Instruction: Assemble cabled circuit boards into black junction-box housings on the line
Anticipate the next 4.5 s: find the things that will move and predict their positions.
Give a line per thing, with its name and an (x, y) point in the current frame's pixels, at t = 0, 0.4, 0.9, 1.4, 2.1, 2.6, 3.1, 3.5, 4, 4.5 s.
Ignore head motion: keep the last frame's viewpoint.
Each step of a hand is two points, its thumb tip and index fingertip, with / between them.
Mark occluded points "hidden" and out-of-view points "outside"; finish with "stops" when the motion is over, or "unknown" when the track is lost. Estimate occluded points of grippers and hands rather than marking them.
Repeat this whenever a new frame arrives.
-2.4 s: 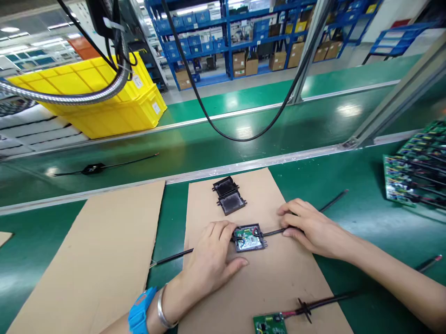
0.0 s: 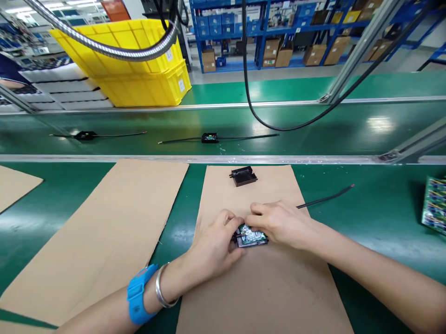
green circuit board with cables: (251, 236) (243, 235) (246, 235) (250, 235) (249, 239) (251, 235) (255, 232) (252, 229) stops
black junction-box housing: (249, 240) (243, 239) (245, 239) (249, 238) (248, 242) (251, 237) (255, 234) (253, 232) stops
left hand: (240, 251)/(245, 227) (239, 252)/(248, 223) (228, 239)/(228, 245) (219, 246)/(228, 243) (227, 235)/(228, 244) (234, 248)/(239, 244) (246, 251)/(251, 250) (240, 252)/(252, 248) (241, 250)/(251, 250) (242, 260)/(252, 252)
right hand: (256, 224)/(251, 228) (253, 235)/(254, 238) (251, 234)/(249, 237) (250, 233)/(249, 236) (241, 231)/(234, 221) (251, 242)/(250, 221) (263, 248)/(251, 229) (282, 231)/(281, 240) (273, 230)/(277, 244) (274, 237)/(272, 246)

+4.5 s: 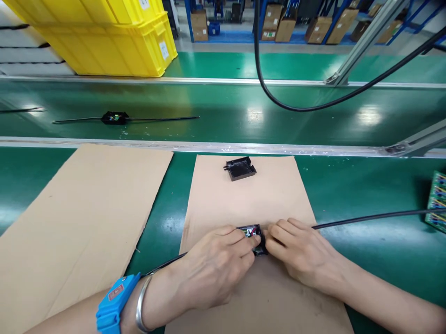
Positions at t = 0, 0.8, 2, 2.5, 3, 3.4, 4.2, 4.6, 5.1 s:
green circuit board with cables: (252, 237) (253, 236) (126, 105) stops
black junction-box housing: (253, 240) (254, 240) (126, 105) stops
black junction-box housing: (240, 168) (240, 168) (241, 185) (235, 205) stops
green circuit board with cables: hidden hidden hidden hidden hidden (403, 239) (298, 245) (271, 244) (280, 256)
green circuit board with cables: hidden hidden hidden hidden (414, 268) (323, 210) (272, 245) (263, 250) (269, 256)
green circuit board with cables: hidden hidden hidden hidden (429, 288) (322, 219) (272, 270) (266, 272) (269, 273)
green circuit board with cables: hidden hidden hidden hidden (412, 290) (320, 230) (269, 286) (268, 298) (267, 297)
left hand: (238, 270)/(249, 259) (243, 278)/(263, 244) (242, 193)/(243, 172) unknown
right hand: (276, 243)/(271, 251) (278, 238)/(271, 247) (334, 179)/(329, 161) outside unknown

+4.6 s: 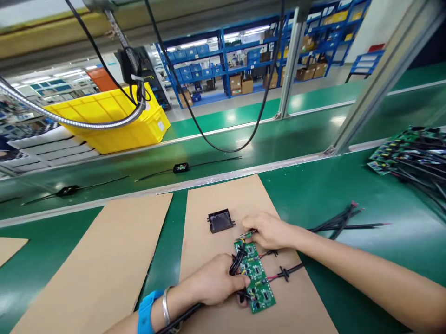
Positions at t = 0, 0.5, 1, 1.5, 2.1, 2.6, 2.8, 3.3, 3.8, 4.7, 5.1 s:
green circuit board with cables: (244, 238) (253, 248) (247, 249) (228, 230) (215, 218) (217, 221) (216, 222) (217, 225) (219, 225) stops
green circuit board with cables: (249, 252) (256, 258) (250, 258) (242, 252) (233, 245) stops
green circuit board with cables: (254, 271) (257, 272) (249, 268) (244, 262) stops
green circuit board with cables: (261, 296) (261, 296) (250, 296) (247, 287) stops
left hand: (253, 281)/(249, 299) (244, 282)/(242, 288) (236, 286)/(231, 287) (223, 249)/(222, 223) (217, 222)/(210, 240) (215, 232)/(212, 214) (215, 232)/(215, 216) (218, 236)/(219, 218) (218, 237)/(218, 219) (206, 226)/(209, 232) (204, 232)/(211, 233)
right hand: (246, 240)/(248, 237) (261, 279)/(259, 262) (257, 262)/(251, 253) (235, 239)/(253, 242) (231, 217)/(224, 216) (225, 220)/(212, 214) (223, 221)/(215, 217) (226, 222)/(227, 224) (225, 225)/(226, 225) (223, 225)/(223, 224) (226, 225)/(222, 214)

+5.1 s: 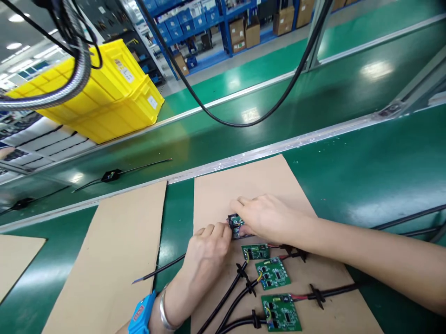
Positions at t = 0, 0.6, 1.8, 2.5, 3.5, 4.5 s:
black junction-box housing: (238, 227) (244, 228) (245, 230) (258, 231) stops
green circuit board with cables: (238, 225) (243, 228) (245, 228) (254, 230) stops
left hand: (218, 236)/(226, 236) (221, 233)/(228, 230) (229, 227)/(230, 230) (247, 237)/(254, 227) (235, 238)/(252, 239) (234, 239)/(257, 230)
right hand: (244, 226)/(238, 212) (237, 227)/(234, 220) (242, 220)/(243, 217) (266, 237)/(250, 226) (274, 225)/(275, 236) (274, 226)/(271, 227)

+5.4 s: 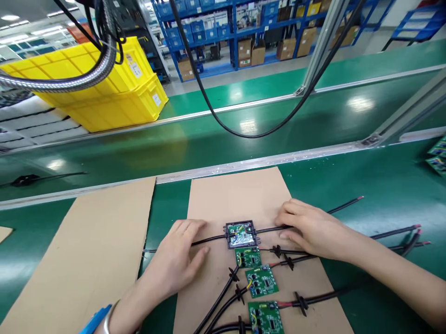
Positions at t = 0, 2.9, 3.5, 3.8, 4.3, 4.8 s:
black junction-box housing: (241, 235) hidden hidden (133, 173) stops
green circuit board with cables: (241, 234) hidden hidden (133, 173) stops
black junction-box housing: hidden hidden outside hidden (231, 218) (250, 250)
black junction-box housing: hidden outside hidden hidden (193, 276) (235, 219)
black junction-box housing: hidden outside hidden hidden (185, 268) (230, 215)
black junction-box housing: hidden outside hidden hidden (180, 252) (227, 208)
left hand: (203, 244)/(209, 230) outside unknown
right hand: (284, 231)/(279, 232) outside outside unknown

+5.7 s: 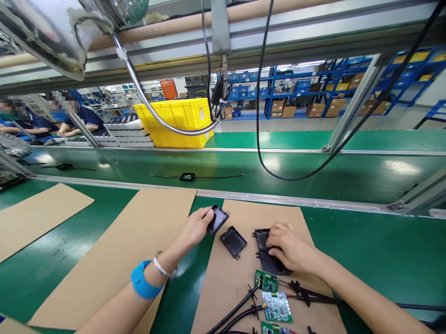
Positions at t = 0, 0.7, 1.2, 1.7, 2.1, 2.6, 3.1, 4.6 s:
green circuit board with cables: (266, 281) (266, 281) (266, 281) (270, 294) (276, 269) (267, 262) (276, 276) (266, 274)
black junction-box housing: (273, 263) (311, 249) (268, 265) (282, 277) (282, 277) (279, 277) (276, 277) (269, 275)
black junction-box housing: (264, 240) (283, 238) (263, 243) (273, 246) stops
black junction-box housing: (233, 241) (237, 240) (246, 215) (263, 227) stops
black junction-box housing: (217, 219) (235, 220) (248, 205) (261, 211) stops
left hand: (217, 210)/(221, 214) (238, 232)/(238, 230) (252, 211)/(249, 209) (270, 289)/(258, 271) (266, 272)/(275, 267) (275, 266)/(273, 278) (266, 282)/(269, 256) (249, 268)/(254, 270)
right hand: (273, 253)/(272, 254) (291, 237)/(286, 246) (271, 260)/(265, 259) (284, 272)/(285, 276) (299, 269)/(295, 273) (286, 277)/(278, 275) (285, 268)/(280, 274) (277, 274)/(281, 278)

